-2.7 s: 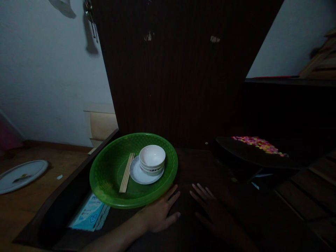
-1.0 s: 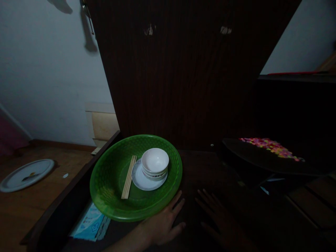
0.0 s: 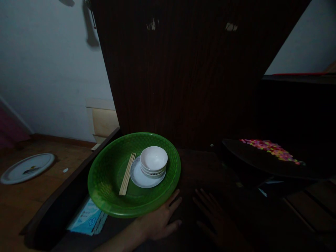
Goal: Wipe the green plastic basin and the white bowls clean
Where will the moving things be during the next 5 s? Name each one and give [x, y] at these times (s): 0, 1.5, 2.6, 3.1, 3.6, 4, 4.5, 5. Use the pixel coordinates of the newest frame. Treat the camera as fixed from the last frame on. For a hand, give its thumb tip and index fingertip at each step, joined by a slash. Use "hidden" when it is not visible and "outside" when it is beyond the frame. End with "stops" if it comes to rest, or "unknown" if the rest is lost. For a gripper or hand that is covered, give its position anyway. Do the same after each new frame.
green plastic basin: [134, 174] [134, 174] [143, 175] [157, 178] [174, 179] stops
left hand: [179, 226]/[183, 199] [147, 163]/[152, 148] [120, 155]/[121, 152] [134, 157]/[134, 154] [150, 162]/[149, 155] [147, 172]/[151, 155] [141, 173]/[148, 163] [139, 170]/[145, 157]
right hand: [198, 222]/[192, 198] [182, 176]/[178, 162] [180, 173]/[175, 155] [194, 176]/[190, 157] [209, 177]/[205, 158] [202, 177]/[197, 160] [203, 181]/[197, 163] [205, 181]/[200, 161]

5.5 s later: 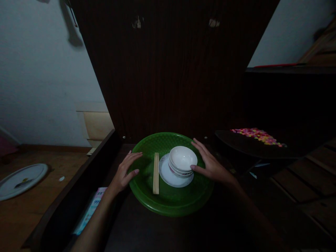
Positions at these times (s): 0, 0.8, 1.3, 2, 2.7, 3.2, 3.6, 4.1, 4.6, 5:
green plastic basin: [171, 174] [164, 174] [157, 174] stops
white patterned bowl: [183, 160] [175, 159] [167, 158] [165, 158] stops
left hand: [138, 170]/[143, 156] [133, 168]/[134, 167] [126, 166]/[128, 166] [164, 157]/[162, 153] [156, 160]/[157, 159] [156, 159]/[157, 156] [156, 159]/[156, 157] [164, 177]/[158, 153] [161, 177]/[158, 151] [161, 177]/[156, 147]
right hand: [190, 167]/[191, 143] [172, 175]/[173, 144] [164, 174]/[162, 143] [164, 175]/[164, 144] [162, 155]/[169, 144] [163, 156]/[167, 150] [166, 157]/[169, 152] [166, 174]/[166, 144] [169, 177]/[166, 142] [168, 176]/[166, 141]

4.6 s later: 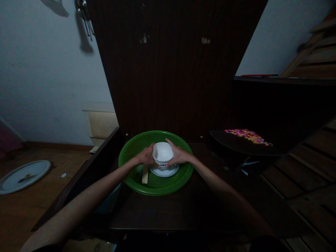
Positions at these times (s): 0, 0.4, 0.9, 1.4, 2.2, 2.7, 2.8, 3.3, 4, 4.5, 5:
white patterned bowl: [163, 153] [162, 153] [168, 143] [199, 132] [206, 144] [201, 144] [200, 144] [198, 144] [200, 146] stops
white patterned bowl: [164, 162] [164, 162] [164, 162] [164, 162] [164, 162] [164, 162] [164, 162] [164, 162] [163, 158] [163, 158] [166, 148]
left hand: [159, 168]/[158, 147] [160, 168]/[156, 143] [165, 157]/[160, 130] [193, 146]/[189, 118] [199, 155]/[201, 132] [191, 154]/[196, 135] [191, 155]/[196, 136] [187, 132]/[187, 124] [160, 171]/[160, 144] [160, 173]/[161, 146] [163, 161]/[161, 133]
right hand: [167, 168]/[165, 139] [166, 167]/[165, 138] [171, 158]/[169, 130] [200, 145]/[202, 117] [206, 156]/[208, 135] [200, 155]/[202, 135] [199, 155]/[202, 135] [197, 155]/[201, 134] [167, 174]/[164, 143] [168, 175]/[162, 145] [169, 163]/[167, 132]

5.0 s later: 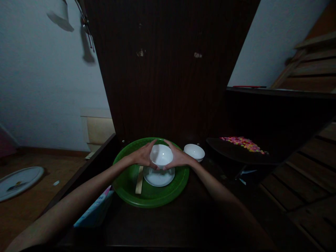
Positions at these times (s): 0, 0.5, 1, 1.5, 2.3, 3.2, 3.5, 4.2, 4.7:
white patterned bowl: [161, 156] [190, 137] [199, 146] [197, 148] stops
left hand: [158, 170]/[157, 140] [187, 149]/[181, 121] [195, 155]/[192, 132] [193, 157]/[191, 135] [192, 159]/[190, 137] [172, 141]/[171, 140] [157, 157]/[156, 153] [154, 164]/[154, 161] [150, 162]/[150, 160]
right hand: [164, 172]/[163, 140] [191, 149]/[200, 124] [200, 154]/[208, 134] [197, 156]/[205, 137] [196, 157]/[202, 139] [203, 151]/[202, 149] [201, 151]/[201, 152] [200, 154]/[199, 152] [202, 155]/[203, 153]

